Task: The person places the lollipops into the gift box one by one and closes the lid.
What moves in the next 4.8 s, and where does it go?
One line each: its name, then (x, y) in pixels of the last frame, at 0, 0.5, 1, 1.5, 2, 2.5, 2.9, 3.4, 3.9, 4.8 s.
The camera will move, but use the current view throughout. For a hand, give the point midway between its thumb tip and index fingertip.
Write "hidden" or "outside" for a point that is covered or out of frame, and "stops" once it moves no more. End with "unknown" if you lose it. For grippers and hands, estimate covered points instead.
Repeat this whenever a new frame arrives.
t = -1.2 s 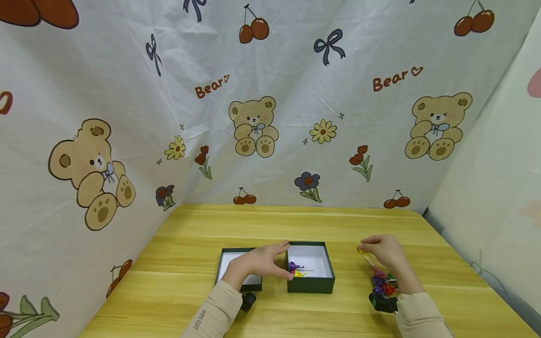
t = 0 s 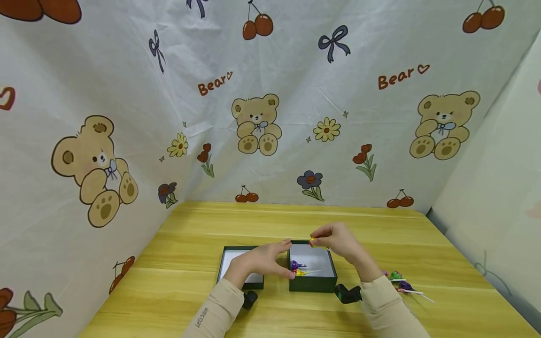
yellow lollipop: (313, 242) (303, 248) (297, 252) (295, 255) stops
right hand: (316, 240) (305, 248) (301, 252) (298, 255) (295, 257) (298, 254) (307, 245) (347, 241) (389, 253) (405, 281)

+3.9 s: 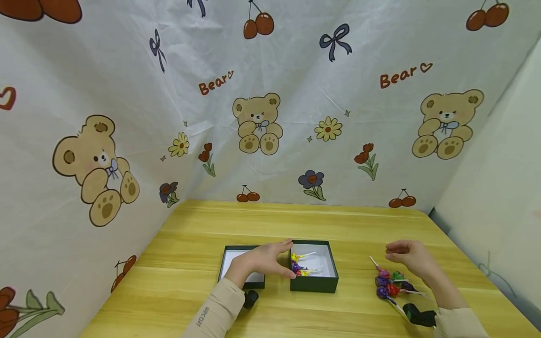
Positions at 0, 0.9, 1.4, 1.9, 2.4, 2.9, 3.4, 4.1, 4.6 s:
dark purple lollipop: (407, 285) (407, 285) (409, 284) (411, 281) (408, 263) (384, 251) (360, 244) (329, 247) (312, 253)
right hand: (391, 253) (407, 281) (408, 284) (413, 278) (409, 260) (386, 249) (362, 243) (332, 245) (314, 252)

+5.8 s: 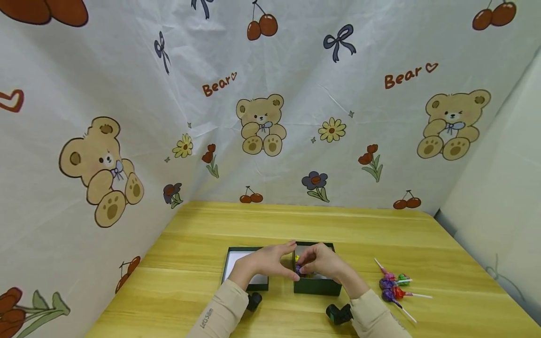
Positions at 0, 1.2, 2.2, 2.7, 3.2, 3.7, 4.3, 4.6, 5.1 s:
green lollipop: (402, 280) (402, 280) (402, 280) (402, 280) (403, 279) (408, 270) (406, 259) (398, 256) (385, 250)
right hand: (303, 269) (320, 256) (406, 263) (408, 273) (408, 276) (413, 267) (412, 256) (403, 253) (388, 246)

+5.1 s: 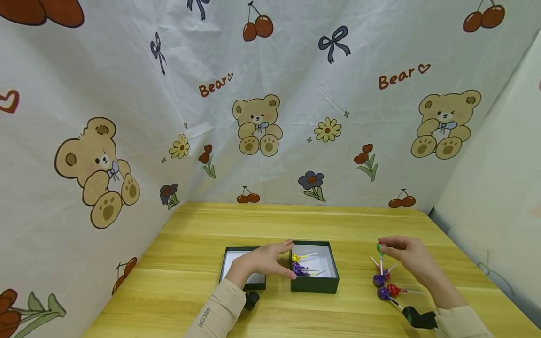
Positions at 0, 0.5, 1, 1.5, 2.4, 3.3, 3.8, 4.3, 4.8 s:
green lollipop: (380, 248) (361, 243) (343, 241) (329, 242) (309, 250) (298, 258) stops
right hand: (384, 244) (365, 241) (346, 239) (332, 241) (312, 250) (301, 257) stops

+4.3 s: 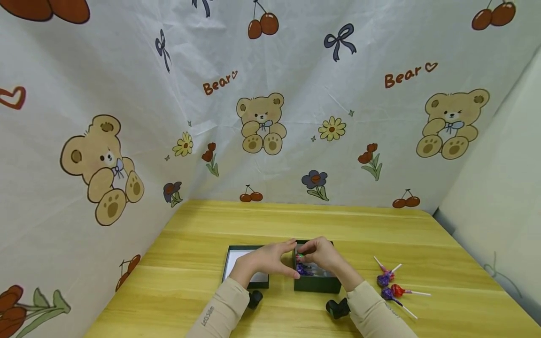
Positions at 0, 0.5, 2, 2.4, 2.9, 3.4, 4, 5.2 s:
right hand: (303, 258) (304, 256) (371, 257) (391, 270) (398, 283) (400, 288) (400, 292) (397, 281)

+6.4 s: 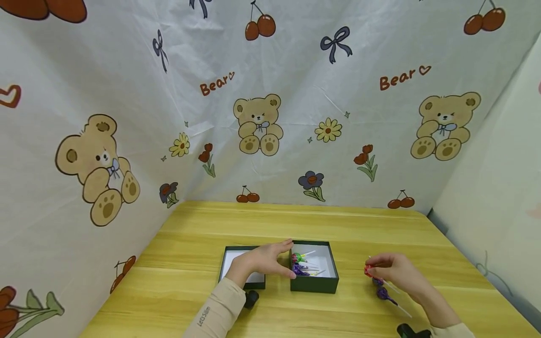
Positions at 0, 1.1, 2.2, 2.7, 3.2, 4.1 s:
red lollipop: (369, 270) (341, 256) (311, 259) (304, 259) (298, 261) (297, 263)
right hand: (372, 268) (344, 256) (313, 259) (307, 259) (301, 261) (303, 261)

